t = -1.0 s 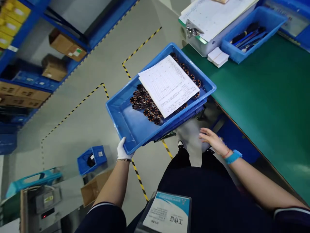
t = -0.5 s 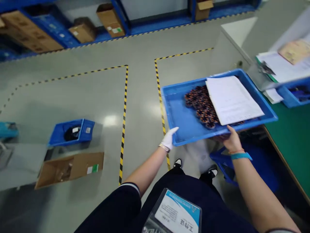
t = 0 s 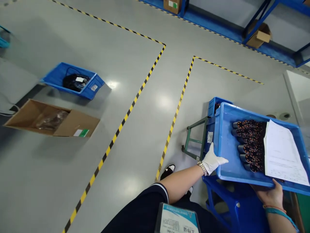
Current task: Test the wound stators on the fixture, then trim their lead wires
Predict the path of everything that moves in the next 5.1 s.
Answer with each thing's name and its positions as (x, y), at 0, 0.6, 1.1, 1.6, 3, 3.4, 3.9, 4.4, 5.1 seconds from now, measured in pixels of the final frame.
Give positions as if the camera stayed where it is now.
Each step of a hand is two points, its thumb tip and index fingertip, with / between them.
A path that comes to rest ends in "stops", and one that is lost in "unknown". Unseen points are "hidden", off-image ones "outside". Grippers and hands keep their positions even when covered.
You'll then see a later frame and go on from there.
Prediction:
large blue tray of wound stators with paper sheet: (262, 148) (228, 142) (226, 142) (228, 141) (229, 144) (227, 144) (228, 147) (236, 136) (236, 136)
white work glove: (209, 163) (210, 164) (215, 172) (219, 170) (222, 172) (220, 171) (223, 173) outside outside
right hand: (271, 178)/(268, 172) (271, 176)/(263, 174) (280, 190)/(269, 186) (282, 191)/(275, 189) outside/(302, 202) (300, 201)/(292, 199) (297, 206)/(292, 205) outside outside

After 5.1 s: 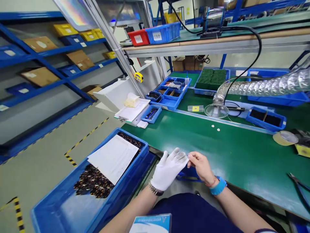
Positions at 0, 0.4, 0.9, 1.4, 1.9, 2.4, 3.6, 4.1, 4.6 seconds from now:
white work glove: (169, 168) (171, 149) (169, 141) (200, 138) (204, 135) (203, 119) (169, 104) stops
right hand: (188, 156)/(187, 157) (188, 138)/(189, 139) (180, 133)/(180, 132) (214, 133)/(213, 132) (204, 132)/(202, 132) (198, 113)/(198, 114) (167, 106)/(170, 105) unknown

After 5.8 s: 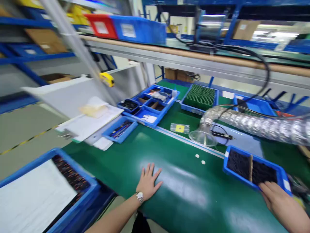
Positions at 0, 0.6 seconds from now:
small blue divided bin of black parts: (254, 170) (147, 110)
left hand: (160, 182)/(160, 170) (104, 179)/(113, 165)
right hand: (259, 192)/(256, 190) (143, 117)/(144, 117)

